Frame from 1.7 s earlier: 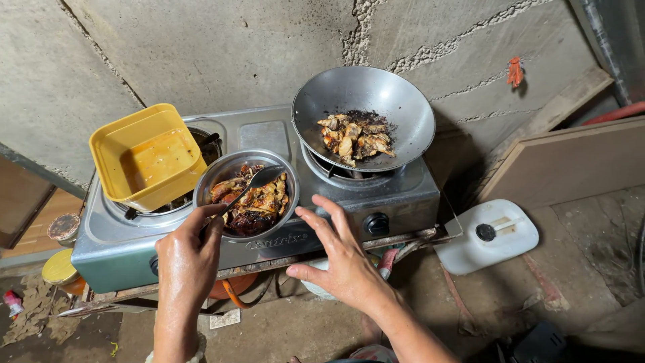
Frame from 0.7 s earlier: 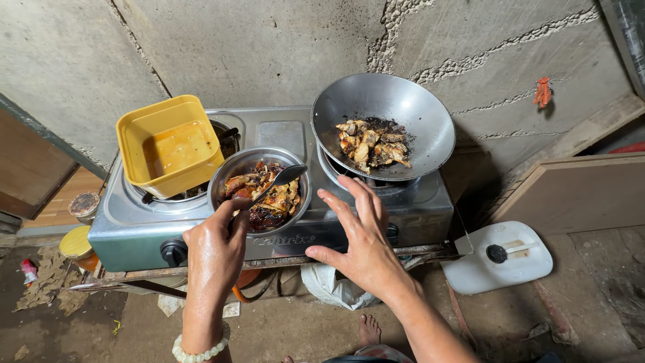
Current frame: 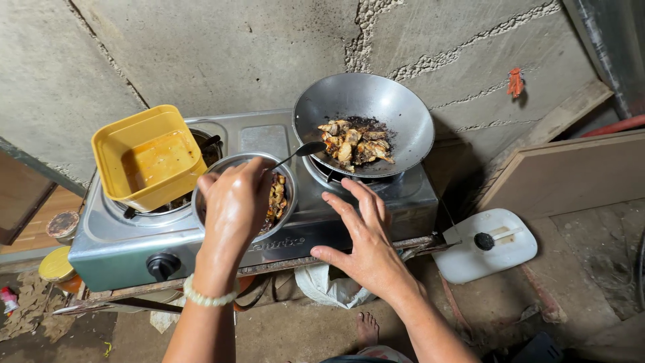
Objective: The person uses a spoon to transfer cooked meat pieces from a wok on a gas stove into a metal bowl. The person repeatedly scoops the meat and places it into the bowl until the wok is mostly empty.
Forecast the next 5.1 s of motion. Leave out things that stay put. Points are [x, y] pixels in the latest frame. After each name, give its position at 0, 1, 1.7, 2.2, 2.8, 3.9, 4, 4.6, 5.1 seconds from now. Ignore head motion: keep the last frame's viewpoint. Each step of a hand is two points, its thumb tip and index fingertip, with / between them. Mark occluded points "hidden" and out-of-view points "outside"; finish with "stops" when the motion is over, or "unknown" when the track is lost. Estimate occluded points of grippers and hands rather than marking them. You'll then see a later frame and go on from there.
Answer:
metal spoon: [293, 155] [293, 120] [254, 138] [299, 129] [338, 125] [336, 125] [341, 124] [335, 136] [332, 135]
left hand: [271, 173]/[272, 167] [264, 125]/[266, 130] [226, 146]/[223, 151] [272, 134]/[275, 136] [326, 130]/[321, 141] [319, 117]/[314, 137] [333, 112]/[319, 133] [322, 121]/[313, 142] [315, 123]/[309, 141]
right hand: [314, 255]/[327, 195] [353, 196]/[380, 138] [302, 229]/[322, 159] [357, 194]/[393, 131] [375, 194]/[408, 131] [385, 204]/[421, 147] [382, 204]/[416, 147] stops

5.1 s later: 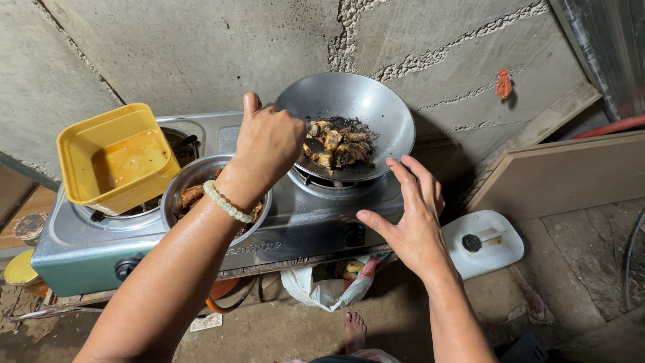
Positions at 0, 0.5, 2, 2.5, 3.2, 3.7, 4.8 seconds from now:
metal spoon: [309, 143] [314, 155] [228, 197] [242, 198] [270, 177] [221, 182] [300, 120]
round metal bowl: [216, 201] [216, 201] [216, 201] [216, 201] [216, 201] [216, 201] [331, 246]
left hand: [291, 131]/[286, 149] [302, 138]/[290, 160] [193, 230]/[199, 220] [214, 225]/[216, 214] [239, 204]/[242, 192] [191, 217]/[194, 206] [261, 144]/[266, 134]
right hand: [359, 217]/[391, 161] [360, 218]/[391, 164] [266, 249]/[280, 183] [310, 238]/[327, 207] [351, 252]/[366, 243] [314, 233]/[322, 228] [380, 263]/[385, 271]

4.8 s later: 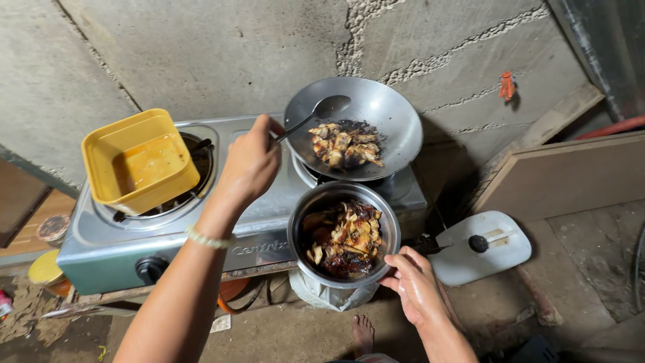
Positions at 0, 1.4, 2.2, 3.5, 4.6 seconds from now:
metal spoon: [309, 118] [355, 136] hidden [356, 118] [347, 125]
round metal bowl: [344, 234] [405, 231] [412, 232] [413, 234] [408, 230]
browned meat pieces: [345, 144] [367, 145] [348, 140] [348, 144] [353, 142]
left hand: [273, 141]/[277, 131] [352, 137]/[348, 144] [358, 103]/[339, 106] [348, 107]/[331, 118] [337, 103]/[329, 120]
right hand: [388, 256]/[394, 264] [429, 262]/[427, 267] [433, 264]/[431, 269] stops

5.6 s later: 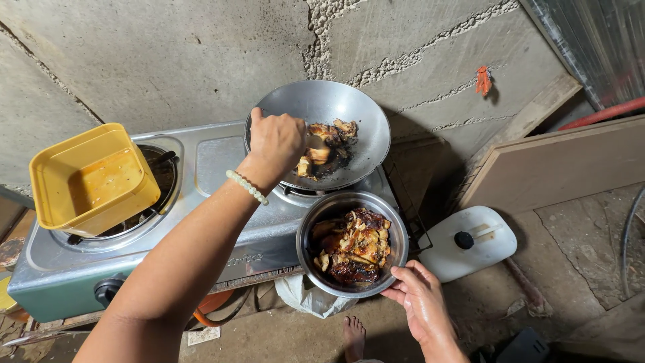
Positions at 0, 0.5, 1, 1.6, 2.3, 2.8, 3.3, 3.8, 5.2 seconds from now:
metal spoon: [310, 140] [198, 165] [257, 168] [291, 146] [297, 161] [277, 139] [237, 147] [280, 143] [281, 141]
round metal bowl: [352, 244] [342, 240] [329, 246] [327, 248] [327, 250] [325, 252] [324, 250] [322, 247] [322, 242]
browned meat pieces: [324, 146] [308, 145] [308, 145] [314, 149] [314, 145] [310, 151] [310, 151] [314, 150] [315, 148]
left hand: [295, 126]/[290, 145] [171, 198]/[174, 208] [230, 183]/[234, 187] [273, 146]/[275, 152] [280, 150]/[280, 165] [251, 149]/[255, 150] [203, 161]/[212, 170] [256, 140]/[261, 148] [270, 127]/[263, 150]
right hand: [396, 266]/[396, 273] [385, 269]/[387, 275] [373, 267]/[376, 271] [372, 269]/[372, 276] [371, 268]/[372, 275] [371, 271]/[371, 276] [369, 269]/[368, 275] [366, 265]/[366, 271] [366, 263]/[367, 269]

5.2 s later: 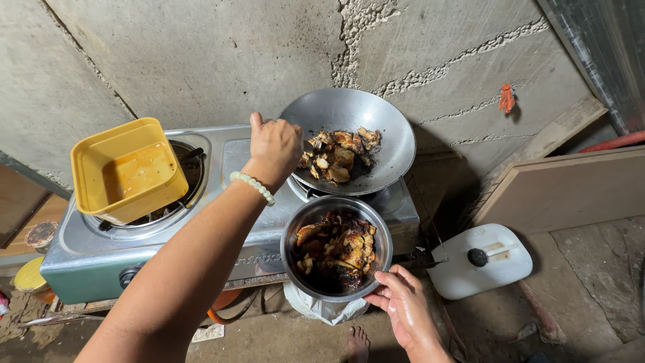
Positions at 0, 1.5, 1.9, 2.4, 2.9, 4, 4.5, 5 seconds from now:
metal spoon: [304, 145] [310, 164] [321, 171] [321, 186] [321, 161] [324, 144] [333, 147] [322, 151]
round metal bowl: [337, 248] [341, 248] [351, 247] [348, 249] [350, 246] [347, 247] stops
left hand: [294, 131]/[286, 153] [292, 150]/[308, 160] [291, 156]/[313, 162] [282, 175]/[302, 184] [307, 146]/[304, 165] [308, 132]/[306, 146] [319, 134]/[315, 149] [317, 142]/[299, 156]
right hand: [380, 272]/[380, 279] [386, 272]/[386, 279] [395, 272]/[394, 279] [392, 272]/[391, 278] stops

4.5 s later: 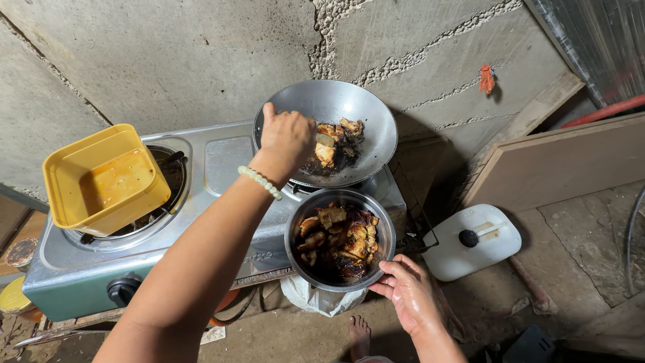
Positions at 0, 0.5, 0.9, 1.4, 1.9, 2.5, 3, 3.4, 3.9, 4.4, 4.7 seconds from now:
metal spoon: [319, 138] [309, 143] [315, 145] [308, 131] [302, 134] [304, 135] [292, 125] [295, 131] [304, 124] [283, 131] [288, 127]
left hand: [305, 126]/[301, 142] [302, 135]/[286, 150] [302, 147]/[290, 155] [296, 118]/[289, 134] [287, 124]/[281, 142] [292, 121]/[287, 139] [283, 113]/[279, 118] [280, 119]/[276, 132] [295, 112]/[289, 123] [271, 115]/[266, 133] [282, 123]/[274, 140]

